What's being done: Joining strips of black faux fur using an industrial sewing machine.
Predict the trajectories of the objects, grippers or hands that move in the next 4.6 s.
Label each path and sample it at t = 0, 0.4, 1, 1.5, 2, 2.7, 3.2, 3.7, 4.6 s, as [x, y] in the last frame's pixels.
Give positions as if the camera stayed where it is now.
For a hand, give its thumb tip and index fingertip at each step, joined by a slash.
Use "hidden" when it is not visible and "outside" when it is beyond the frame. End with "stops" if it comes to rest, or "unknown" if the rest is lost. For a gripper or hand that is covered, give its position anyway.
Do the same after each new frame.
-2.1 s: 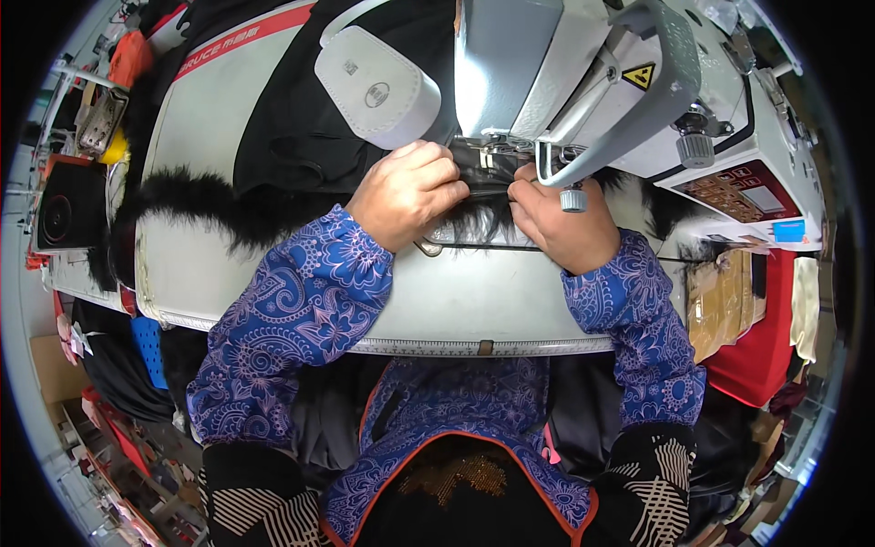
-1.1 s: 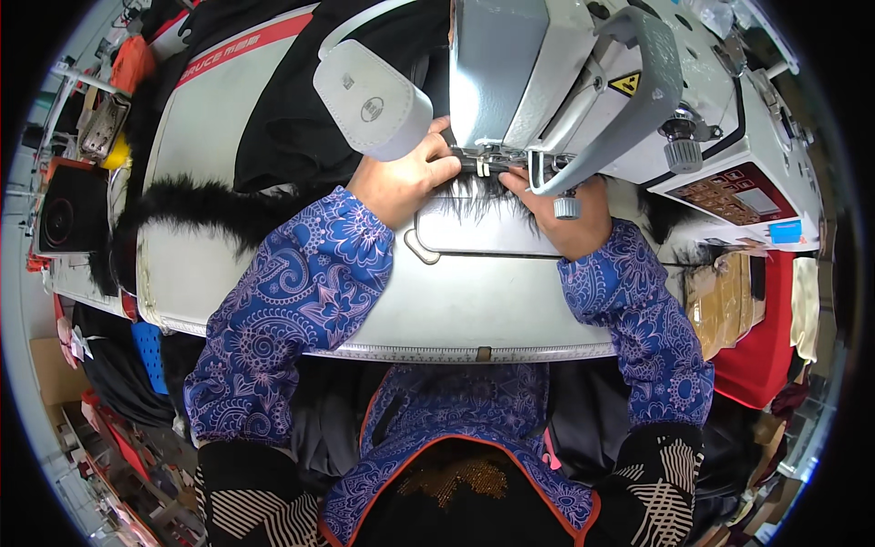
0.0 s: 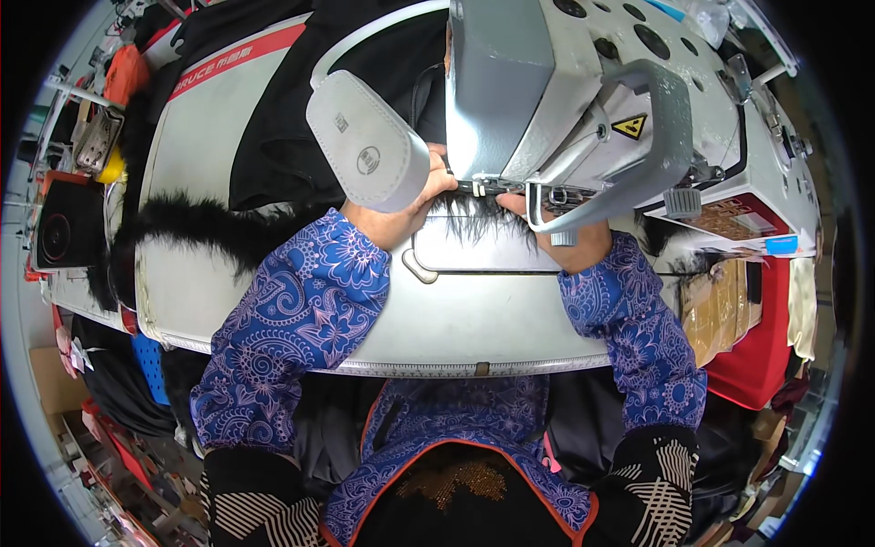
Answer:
long black faux fur strip: [246, 235] [248, 235] [279, 245] [275, 241] [273, 227] [255, 223] [286, 232] [287, 193] [255, 234]
black fabric garment: [280, 144] [282, 144] [303, 159] [305, 158] [289, 146] [300, 131] [321, 141] [342, 130] [312, 146]
left hand: [431, 193]/[450, 184] [432, 189]/[452, 179] [455, 227]/[473, 210] [450, 211]/[460, 167] [444, 198]/[451, 190] [438, 124]/[434, 109] [155, 276]/[147, 244] unknown
right hand: [507, 212]/[519, 196] [515, 212]/[533, 198] [515, 236]/[504, 227] [519, 225]/[498, 205] [518, 232]/[493, 218] [520, 230]/[499, 221] [533, 224]/[513, 213] [537, 231]/[518, 217] [522, 229]/[501, 216]

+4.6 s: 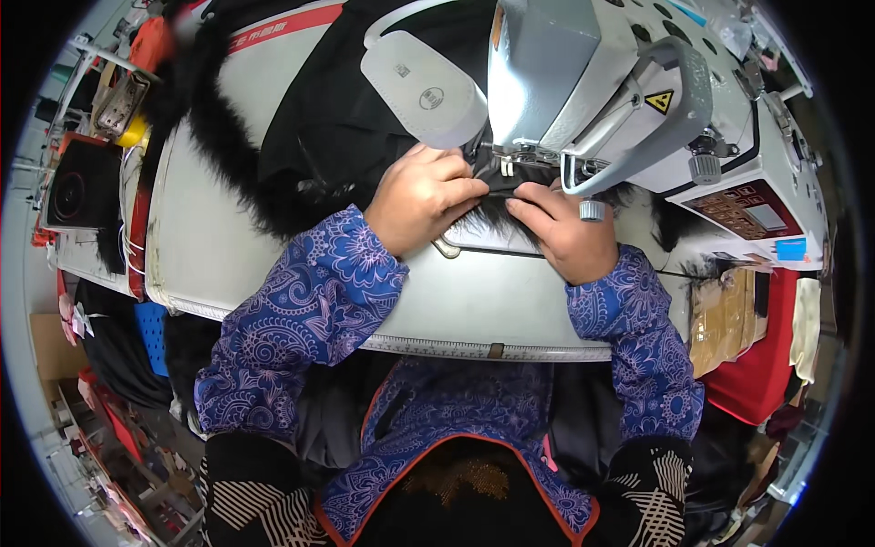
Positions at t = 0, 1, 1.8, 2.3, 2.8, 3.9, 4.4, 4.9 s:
black fabric garment: [335, 126] [325, 130] [328, 129] [328, 129] [323, 129] [317, 126] stops
left hand: [468, 205]/[478, 188] [460, 197]/[476, 188] [465, 203]/[484, 187] [480, 200]/[487, 185] [463, 195]/[485, 188] [459, 188]/[484, 178] [475, 180]/[484, 165] [475, 181]/[487, 167]
right hand: [537, 219]/[517, 205] [541, 215]/[520, 198] [525, 213]/[518, 196] [522, 216]/[524, 201] [533, 210]/[521, 196] [529, 197]/[520, 187] [527, 200]/[524, 193] [529, 199]/[542, 190]

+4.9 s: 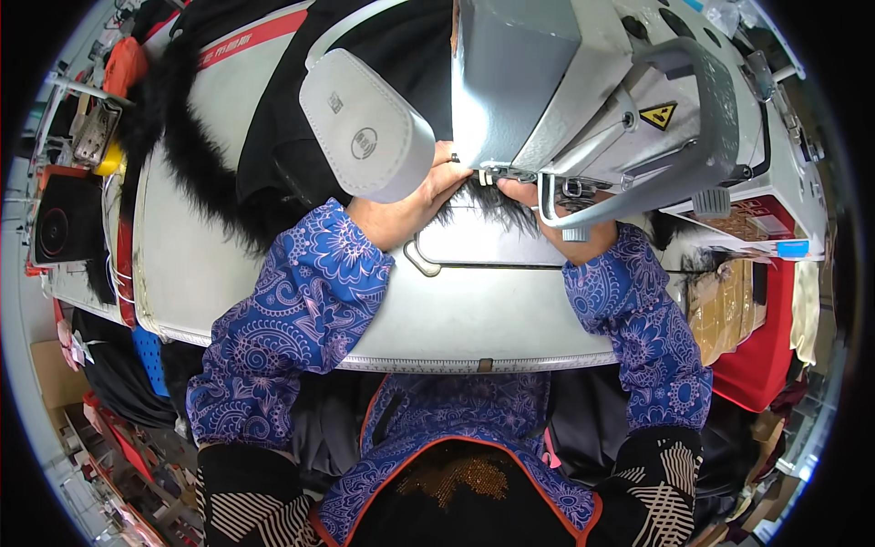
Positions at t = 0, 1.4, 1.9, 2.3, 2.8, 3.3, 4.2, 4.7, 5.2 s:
long black faux fur strip: [249, 222] [247, 219] [249, 219] [247, 217] [245, 213] [247, 212] [244, 210] [264, 232] [262, 230]
black fabric garment: [284, 137] [316, 149] [315, 148] [309, 146] [301, 141] [301, 141] [303, 135] [336, 161] [328, 163]
left hand: [458, 183]/[470, 168] [458, 214]/[468, 194] [443, 206]/[467, 187] [443, 200]/[463, 189] [437, 180]/[466, 170] [441, 182]/[467, 170] [432, 183]/[447, 161] [470, 233]/[481, 208] [461, 212]/[476, 193]
right hand: [516, 196]/[529, 185] [519, 217]/[511, 200] [527, 214]/[524, 196] [524, 212]/[506, 196] [526, 196]/[507, 183] [512, 194]/[518, 182] [531, 187]/[524, 173] [533, 234]/[511, 217] [519, 220]/[503, 197]

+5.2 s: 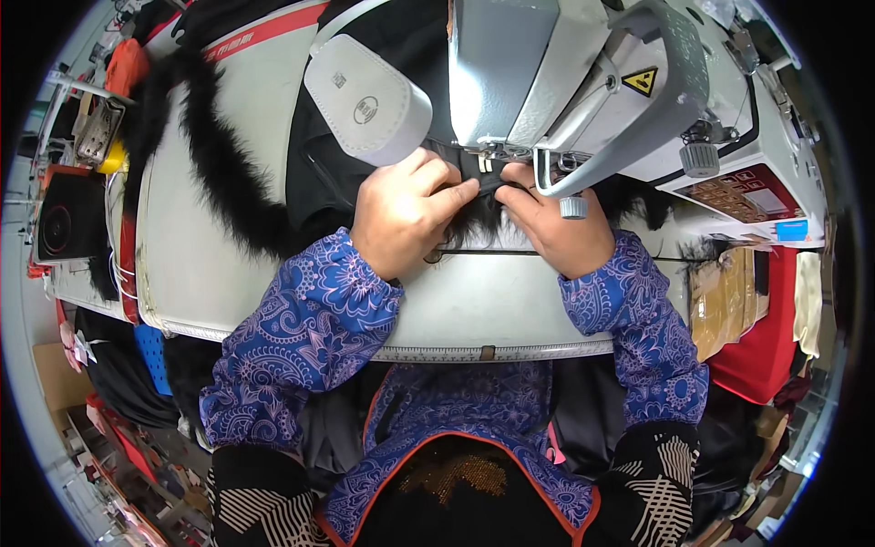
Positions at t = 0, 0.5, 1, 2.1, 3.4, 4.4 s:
long black faux fur strip: [260, 223] [257, 221] [251, 220] [249, 212] [250, 206] [268, 225]
black fabric garment: [325, 157] [316, 161] [334, 174] [313, 169] [312, 169] [342, 155]
left hand: [457, 205]/[471, 185] [455, 212]/[469, 196] [442, 225]/[457, 203] [454, 196]/[465, 180] [459, 174]/[470, 158] [452, 216]/[461, 199]
right hand: [516, 213]/[499, 190] [516, 206]/[491, 186] [506, 214]/[506, 199] [502, 191]/[510, 181] [522, 179]/[531, 169] [517, 222]/[507, 209]

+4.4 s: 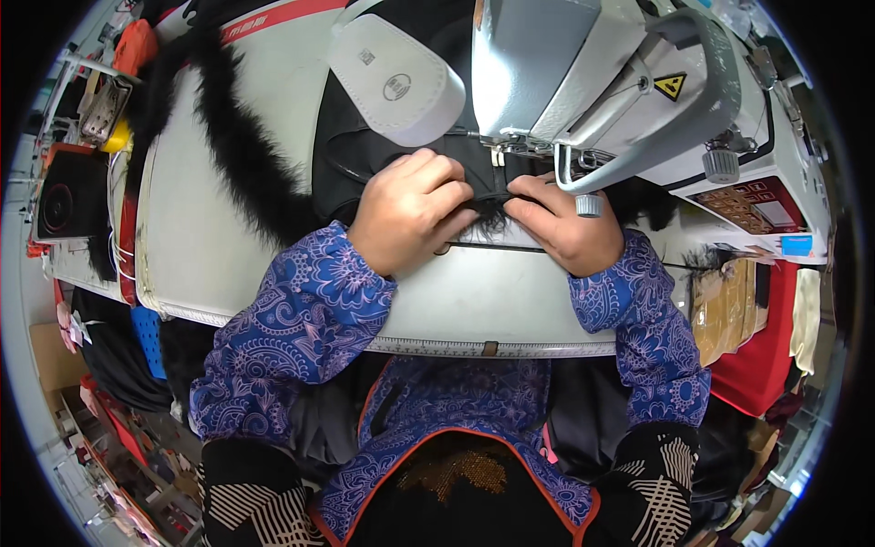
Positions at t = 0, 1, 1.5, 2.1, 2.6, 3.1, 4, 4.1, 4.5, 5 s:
long black faux fur strip: [273, 208] [275, 204] [268, 201] [269, 199] [265, 190] [262, 180] [263, 177] [260, 178] [288, 172] [288, 174]
black fabric garment: [353, 141] [363, 127] [355, 134] [351, 140] [343, 143] [424, 55] [431, 44] [429, 42] [370, 156] [367, 156]
left hand: [461, 209]/[472, 192] [478, 206]/[476, 180] [475, 219]/[479, 200] [451, 216]/[469, 199] [462, 191]/[471, 176] [463, 168]/[474, 155] [469, 164]/[468, 153] [469, 165]/[468, 153] [456, 212]/[466, 196] [465, 206]/[483, 184]
right hand: [526, 218]/[516, 205] [529, 213]/[512, 195] [513, 221]/[503, 200] [526, 221]/[520, 204] [525, 206]/[510, 192] [513, 180]/[514, 165] [516, 168]/[519, 158] [515, 168]/[519, 157] [570, 213]/[568, 195] [536, 214]/[520, 196]

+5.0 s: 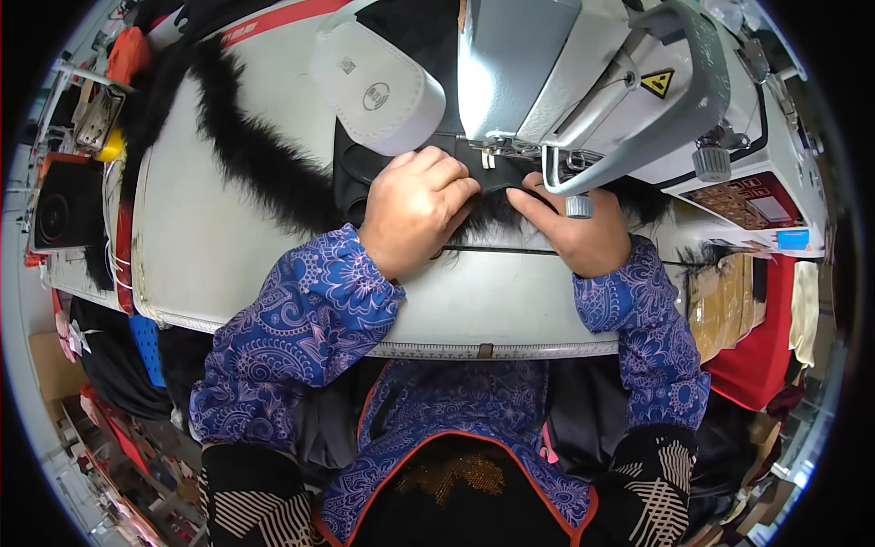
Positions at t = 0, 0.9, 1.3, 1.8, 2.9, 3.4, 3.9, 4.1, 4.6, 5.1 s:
long black faux fur strip: [280, 181] [275, 180] [262, 174] [263, 173] [289, 176] [288, 184] [287, 179] [285, 179] [276, 175] [273, 174]
black fabric garment: [358, 161] [351, 166] [418, 55] [419, 55] [432, 41] [439, 37] [440, 29] [437, 29] [427, 43] [415, 53]
left hand: [457, 209]/[475, 187] [450, 203]/[465, 183] [445, 168]/[453, 159] [447, 165]/[456, 155] [456, 199]/[471, 180] [460, 195]/[468, 178] [459, 198]/[474, 179] [460, 195]/[475, 174] [453, 177]/[464, 164] [443, 180]/[464, 156]
right hand: [530, 215]/[514, 197] [535, 205]/[515, 194] [507, 179]/[517, 164] [509, 176]/[525, 166] [525, 203]/[514, 185] [523, 208]/[507, 189] [517, 207]/[516, 181] [520, 200]/[516, 177] [523, 205]/[511, 189] [506, 185]/[508, 173]

